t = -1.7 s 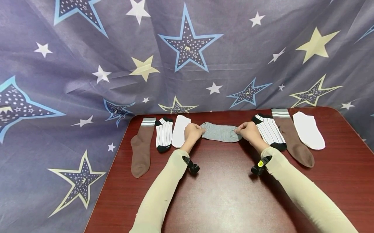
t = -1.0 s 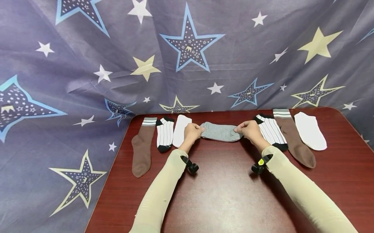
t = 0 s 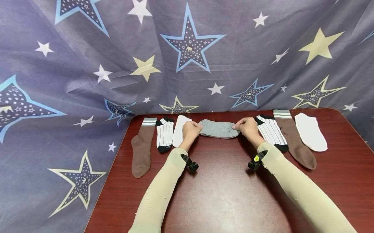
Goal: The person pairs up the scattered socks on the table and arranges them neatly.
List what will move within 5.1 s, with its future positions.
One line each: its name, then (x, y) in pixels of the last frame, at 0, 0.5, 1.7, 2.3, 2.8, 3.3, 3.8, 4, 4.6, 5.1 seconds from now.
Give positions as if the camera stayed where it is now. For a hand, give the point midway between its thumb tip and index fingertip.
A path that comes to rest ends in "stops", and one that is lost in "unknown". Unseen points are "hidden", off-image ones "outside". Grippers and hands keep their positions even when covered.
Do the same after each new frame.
left hand: (197, 127) (197, 125) (196, 126) (197, 126) (197, 127) (197, 127) (196, 126) (197, 122) (233, 122) (246, 127)
right hand: (230, 126) (230, 123) (231, 123) (231, 124) (231, 124) (230, 124) (233, 123) (239, 118) (265, 112) (268, 116)

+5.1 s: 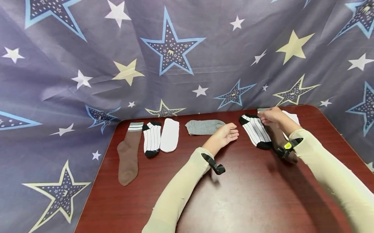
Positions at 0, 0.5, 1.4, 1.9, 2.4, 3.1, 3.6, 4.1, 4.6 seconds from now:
black and white striped sock: (256, 131) (256, 131) (251, 133) (250, 133) (250, 133) (251, 134) (250, 136) (249, 137) (247, 138)
right hand: (252, 115) (253, 118) (250, 121) (248, 125) (249, 125) (249, 124) (246, 129) (243, 131) (240, 132)

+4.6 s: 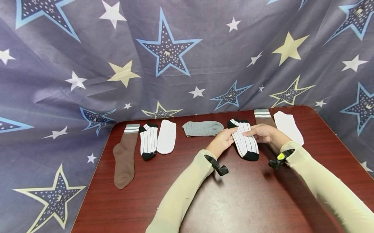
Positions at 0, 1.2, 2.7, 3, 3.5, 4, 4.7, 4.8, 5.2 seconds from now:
black and white striped sock: (244, 138) (239, 135) (227, 131) (226, 131) (221, 130) (217, 130) (215, 132) (214, 132) (213, 134)
left hand: (234, 128) (223, 123) (209, 124) (206, 122) (200, 124) (195, 126) (190, 130) stops
right hand: (237, 133) (234, 136) (229, 130) (229, 129) (230, 126) (228, 123) (226, 126) (225, 126) (225, 129)

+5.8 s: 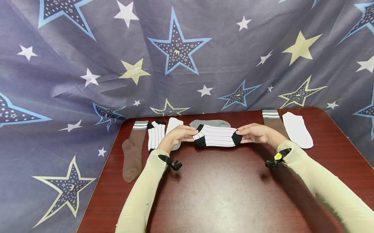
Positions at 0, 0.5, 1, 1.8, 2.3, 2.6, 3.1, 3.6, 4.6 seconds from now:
black and white striped sock: (217, 136) (216, 139) (214, 144) (212, 142) stops
left hand: (193, 131) (191, 135) (190, 140) (189, 139) (189, 137) (190, 136) (190, 138) (190, 140) (188, 139)
right hand: (231, 133) (228, 135) (227, 138) (223, 137) (223, 134) (223, 133) (224, 135) (225, 137) (226, 138)

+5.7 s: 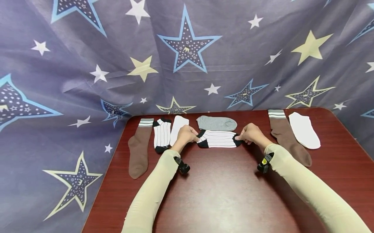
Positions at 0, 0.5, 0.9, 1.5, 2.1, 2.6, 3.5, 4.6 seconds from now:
left hand: (194, 138) (194, 138) (193, 138) (178, 128) (152, 128) (150, 131) (151, 133) (153, 134)
right hand: (233, 139) (233, 139) (233, 138) (218, 126) (183, 126) (174, 131) (169, 132) (167, 133)

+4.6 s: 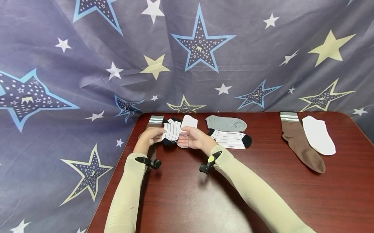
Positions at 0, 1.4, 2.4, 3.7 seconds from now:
black and white striped sock: (172, 131) (184, 130) (195, 124) (220, 126)
left hand: (163, 131) (176, 126) (177, 119) (197, 122)
right hand: (176, 131) (183, 132) (202, 127) (232, 117)

